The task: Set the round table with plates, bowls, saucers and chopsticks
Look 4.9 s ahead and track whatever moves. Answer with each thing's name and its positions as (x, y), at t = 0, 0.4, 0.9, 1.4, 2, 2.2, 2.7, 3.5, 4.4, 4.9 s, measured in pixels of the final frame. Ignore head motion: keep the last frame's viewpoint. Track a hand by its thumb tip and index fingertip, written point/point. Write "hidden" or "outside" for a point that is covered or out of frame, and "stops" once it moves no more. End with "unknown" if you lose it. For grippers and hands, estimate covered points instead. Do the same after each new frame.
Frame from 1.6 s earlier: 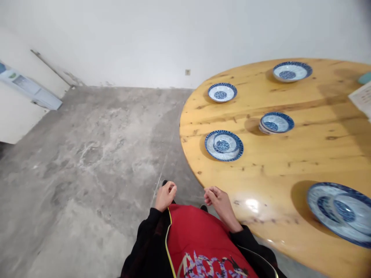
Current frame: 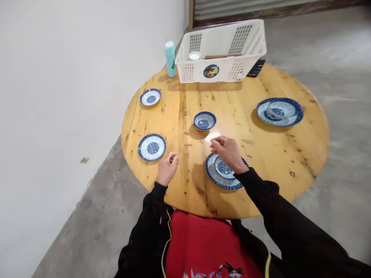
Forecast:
blue patterned bowl: (205, 120) (205, 120) (207, 120) (201, 117) (156, 148) (155, 148) (156, 148) (158, 149) (153, 147) (153, 147)
left hand: (177, 156)/(178, 159) (182, 127)/(182, 130) (195, 118)/(196, 118) (183, 116)/(186, 114) (143, 147)/(148, 144) stops
right hand: (211, 142)/(210, 144) (219, 130)/(217, 130) unknown

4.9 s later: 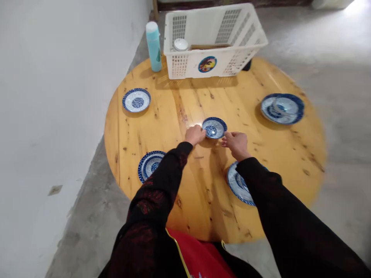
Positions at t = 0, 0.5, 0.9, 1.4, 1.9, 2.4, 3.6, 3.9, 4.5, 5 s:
blue patterned bowl: (214, 128) (216, 131) (206, 174) (108, 210) (87, 181) (101, 138) (137, 95) (139, 98) (139, 97) (137, 94)

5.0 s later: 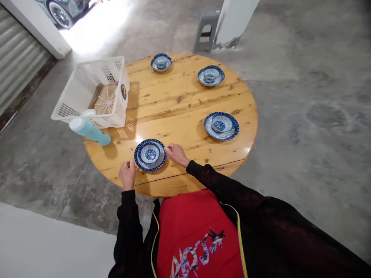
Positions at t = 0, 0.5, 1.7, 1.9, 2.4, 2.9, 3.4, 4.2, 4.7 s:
left hand: (134, 161)/(135, 165) (136, 170)/(139, 174) (279, 190)/(278, 195) (291, 187)/(285, 189) (301, 136)/(297, 139) (305, 112)/(301, 117) (314, 76)/(310, 81) (266, 40)/(265, 43) (236, 34)/(236, 37)
right hand: (166, 149)/(167, 154) (181, 162)/(182, 167) (311, 194)/(298, 195) (321, 198)/(312, 197) (326, 142)/(316, 146) (319, 113)/(309, 121) (335, 69)/(323, 78) unknown

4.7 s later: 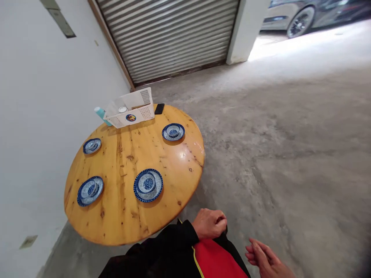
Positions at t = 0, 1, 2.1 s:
left hand: (225, 222)/(227, 226) (259, 136)/(259, 139) (205, 99)/(207, 100)
right hand: (260, 237)/(255, 237) (273, 137)/(271, 145) (205, 92)/(206, 99)

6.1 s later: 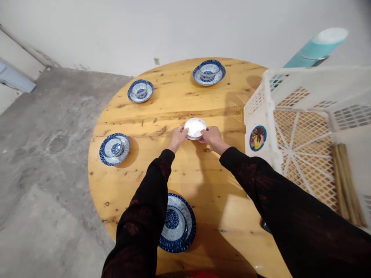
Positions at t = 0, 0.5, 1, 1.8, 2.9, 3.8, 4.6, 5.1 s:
small white saucer: (195, 127) (196, 127) (201, 132) (223, 242) (215, 231) stops
left hand: (188, 129)/(187, 129) (185, 128)/(186, 128) (182, 132)/(183, 134) (216, 257)/(209, 233) (211, 251)/(208, 240) (173, 275)/(174, 270) outside outside
right hand: (201, 133)/(199, 132) (208, 130)/(206, 128) unknown

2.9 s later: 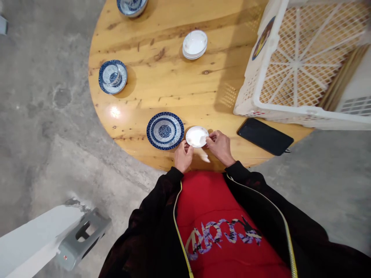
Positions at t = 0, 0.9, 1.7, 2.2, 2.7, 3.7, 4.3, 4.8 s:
small white saucer: (195, 42) (195, 42) (195, 42) (195, 42) (195, 42) (195, 42) (198, 43) (163, 38)
left hand: (192, 147)/(191, 142) (164, 161)/(165, 161) (152, 178)/(154, 174) (110, 184)/(116, 180) (101, 149)/(106, 146) (153, 40)/(154, 48) (187, 38)/(189, 40) (150, 36)/(145, 27)
right hand: (207, 139)/(209, 139) (224, 143)/(225, 144) (200, 170)/(201, 170) (130, 187)/(131, 188) (115, 153)/(117, 155) (183, 60)/(180, 60) unknown

